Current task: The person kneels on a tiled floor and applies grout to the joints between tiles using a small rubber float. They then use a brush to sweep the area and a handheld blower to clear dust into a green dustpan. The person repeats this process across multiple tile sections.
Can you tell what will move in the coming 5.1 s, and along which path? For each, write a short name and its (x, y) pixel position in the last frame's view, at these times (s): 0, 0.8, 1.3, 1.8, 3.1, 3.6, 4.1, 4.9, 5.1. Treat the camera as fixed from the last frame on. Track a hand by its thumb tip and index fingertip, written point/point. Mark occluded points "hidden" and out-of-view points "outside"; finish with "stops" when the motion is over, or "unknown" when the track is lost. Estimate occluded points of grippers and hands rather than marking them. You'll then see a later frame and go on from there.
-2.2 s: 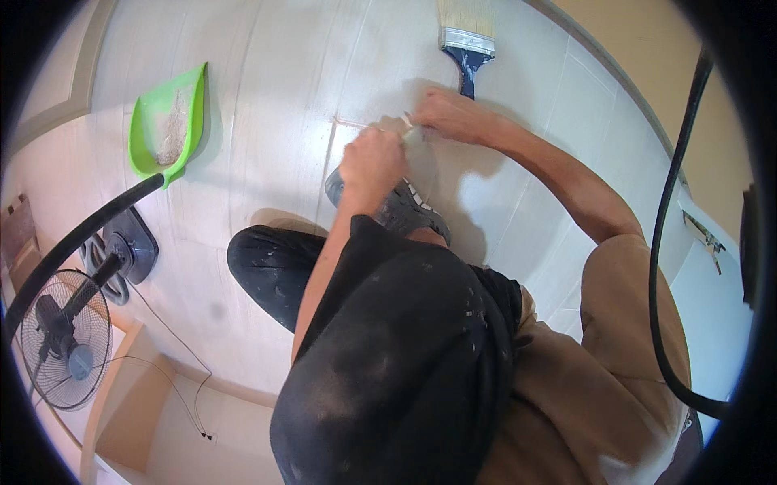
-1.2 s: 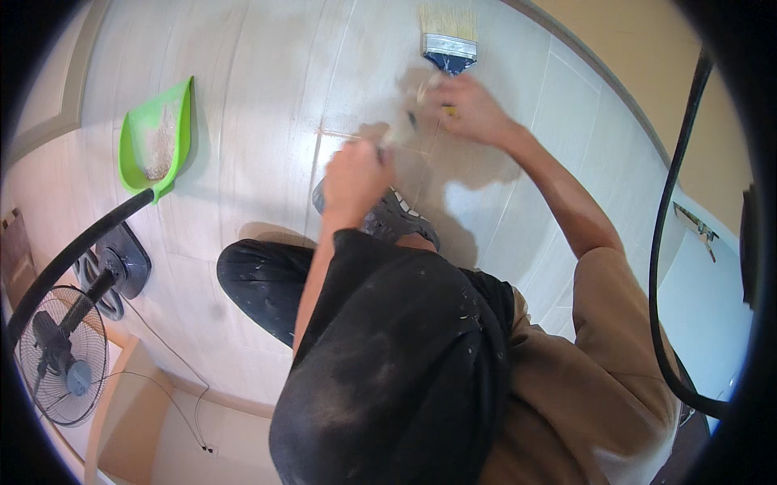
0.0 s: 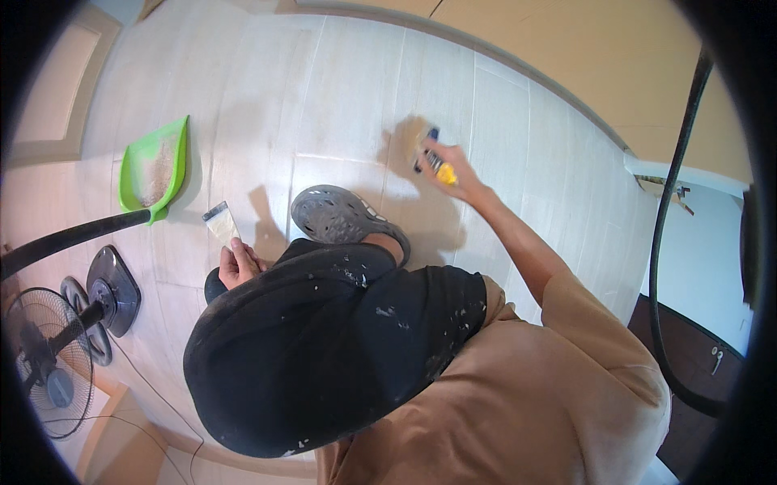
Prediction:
cream-handled putty scraper: (227, 235) (223, 235) (221, 235) (221, 234) (212, 240) (211, 236) (213, 232) (213, 235) (220, 224)
wide paintbrush with blue and yellow handle: (431, 155) (342, 173) (415, 176) (300, 138) (301, 202) (298, 121) (375, 64) (321, 122) (383, 45)
left hand: (232, 239)/(246, 252) (227, 237)/(241, 248) (227, 238)/(241, 249) (227, 237)/(244, 250) (219, 239)/(237, 244) (221, 232)/(236, 238) (229, 225)/(235, 228) (229, 227)/(235, 233) (237, 220)/(241, 223)
right hand: (417, 166)/(418, 160) (331, 189)/(339, 153) (419, 190)/(411, 173) (308, 149)/(301, 135) (316, 205)/(301, 195) (308, 129)/(295, 120) (366, 82)/(361, 67) (312, 126)/(311, 109) (377, 61)/(380, 38)

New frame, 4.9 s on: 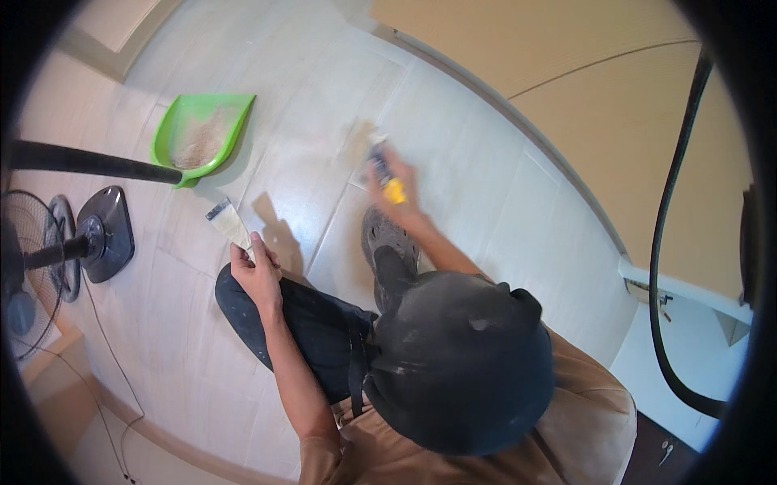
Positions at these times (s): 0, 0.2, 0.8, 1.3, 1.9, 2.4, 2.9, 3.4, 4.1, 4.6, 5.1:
cream-handled putty scraper: (236, 233) (246, 226) (160, 272) (62, 200) (52, 296) (86, 310) (73, 302) (68, 306) (64, 329) (64, 321) (56, 331)
wide paintbrush with blue and yellow handle: (381, 165) (452, 109) (437, 63) (358, 63) (307, 135) (307, 133) (339, 95) (324, 119) (259, 117) (283, 156) (248, 181)
green dustpan with long black handle: (200, 136) (200, 136) (200, 136) (205, 124) (178, 156) (226, 180) (215, 162) (204, 162) (191, 176) (192, 173) (192, 183)
left hand: (255, 232)/(259, 240) (266, 228)/(268, 233) (182, 254)/(172, 254) (100, 152)/(83, 174) (55, 247)/(56, 266) (91, 267)/(90, 281) (97, 255)/(85, 258) (93, 254)/(81, 251) (84, 276)/(72, 275) (83, 269)/(71, 267) (75, 277)/(67, 275)
right hand: (371, 165)/(375, 148) (444, 123)/(454, 102) (428, 81)/(432, 59) (366, 83)/(357, 60) (319, 144)/(302, 136) (318, 133)/(306, 126) (355, 114)/(341, 100) (335, 147)/(321, 125) (272, 144)/(256, 120) (300, 184)/(280, 162) (276, 200)/(249, 177)

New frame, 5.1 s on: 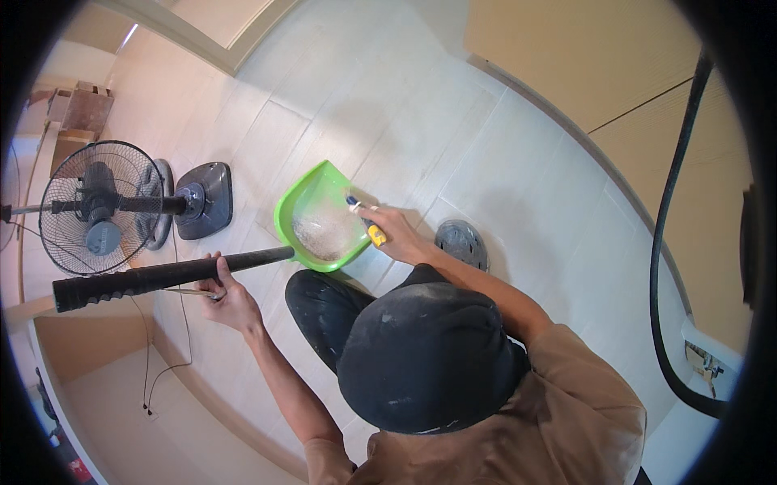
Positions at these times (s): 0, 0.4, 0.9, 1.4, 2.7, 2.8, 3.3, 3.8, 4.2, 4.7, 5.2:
cream-handled putty scraper: (194, 292) (194, 295) (185, 291) (185, 179) (462, 215) (460, 214) (459, 214) (458, 211) (458, 207) (466, 208) (517, 240)
wide paintbrush with blue and yellow handle: (362, 212) (385, 204) (421, 172) (505, 168) (518, 166) stops
green dustpan with long black handle: (322, 218) (328, 218) (331, 216) (332, 148) (329, 163) stops
left hand: (218, 261)/(210, 257) (219, 263)/(207, 260) (217, 257)/(214, 266) (218, 153)/(211, 153) (484, 239)/(455, 223) (482, 243)/(463, 226) (477, 245)/(454, 225) (479, 242)/(450, 223) (482, 241)/(450, 223) (487, 241)/(458, 223) (494, 273)/(493, 271)
right hand: (381, 226)/(363, 206) (397, 218)/(380, 200) (423, 205)/(418, 180) (508, 193)/(498, 172) (453, 211)/(464, 214) (449, 211)/(460, 216) (448, 206)/(458, 213) (448, 205)/(462, 209) (447, 203)/(463, 207) (457, 201)/(469, 206) (510, 233)/(516, 233)

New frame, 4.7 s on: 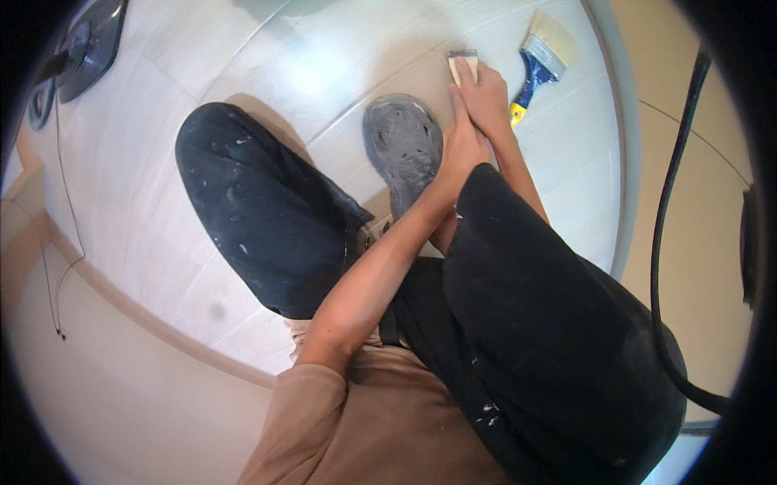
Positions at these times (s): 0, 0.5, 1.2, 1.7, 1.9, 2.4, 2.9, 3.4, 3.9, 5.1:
cream-handled putty scraper: (465, 76) (529, 139) (520, 149) (522, 148) (517, 137) (516, 142) (508, 134) (491, 107) (483, 96) (579, 95)
left hand: (483, 130)/(445, 91) (479, 174)/(474, 170) (479, 168)/(478, 162) (474, 172)/(476, 168) (477, 179)/(481, 172) (479, 184)/(476, 178) (476, 180)/(483, 180) (473, 180)/(473, 181) (484, 184)/(477, 182) (466, 188)/(468, 178)
right hand: (458, 64)/(465, 76) (508, 132)/(510, 134) (491, 159)/(492, 152) (490, 160)/(490, 153) (485, 153)/(485, 142) (485, 153)/(485, 132) (479, 142)/(478, 122) (469, 119)/(466, 101) (461, 104)/(460, 96) (559, 91)/(563, 81)

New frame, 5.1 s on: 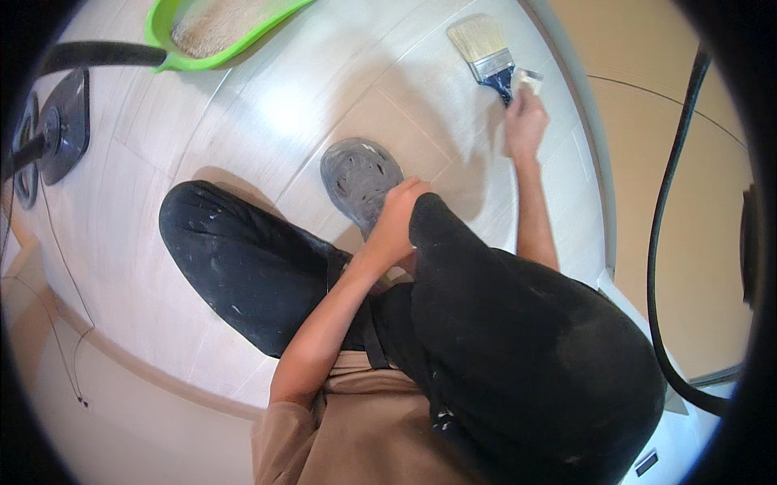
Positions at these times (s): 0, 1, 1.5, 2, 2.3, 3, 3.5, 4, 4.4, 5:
cream-handled putty scraper: (522, 97) (552, 106) stops
wide paintbrush with blue and yellow handle: (493, 70) (492, 191) (436, 101) (447, 134) (413, 92) (370, 52) (384, 63) outside outside (386, 41)
green dustpan with long black handle: (216, 24) (216, 24) (216, 24) (216, 24) (216, 24) (216, 24) (214, 13) (192, 18) (221, 91) (243, 83)
left hand: (432, 213)/(432, 204) (415, 215)/(416, 209) (416, 212)/(419, 208) (414, 215)/(418, 210) (413, 210)/(417, 209) (156, 147)/(157, 135) unknown
right hand: (511, 94)/(514, 82) (522, 214)/(521, 206) (484, 122)/(485, 114) (490, 134)/(485, 126) (476, 92)/(468, 83) (419, 44)/(409, 30) (427, 49)/(415, 37) outside (430, 18)/(425, 15) (382, 76)/(384, 75)

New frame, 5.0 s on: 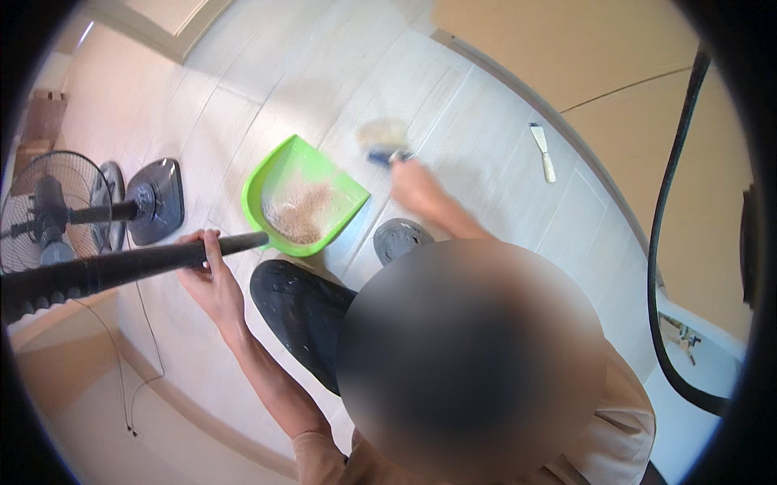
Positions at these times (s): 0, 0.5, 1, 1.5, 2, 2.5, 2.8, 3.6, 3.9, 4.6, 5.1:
cream-handled putty scraper: (543, 152) (543, 152) (543, 152) (543, 152) (537, 130) (515, 194) (485, 223) (489, 196) (492, 185) (497, 177) (502, 161)
wide paintbrush with blue and yellow handle: (386, 152) (327, 196) (426, 138) (534, 211) stops
green dustpan with long black handle: (301, 198) (296, 203) (299, 190) (282, 114) stops
left hand: (207, 231)/(205, 233) (203, 246)/(195, 246) (188, 230)/(187, 232) (171, 132)/(161, 139) (181, 188)/(164, 188) (252, 322)/(242, 317) (239, 299)/(229, 291) (237, 290)/(227, 281) stops
right hand: (394, 176)/(396, 174) (365, 201)/(362, 198) (436, 170)/(432, 157) (531, 244)/(538, 230) (534, 148)/(544, 137) (512, 213)/(516, 199) (481, 243)/(481, 234) (480, 215)/(481, 208) (485, 202)/(485, 195) (488, 186)/(490, 181) (497, 167)/(498, 163)

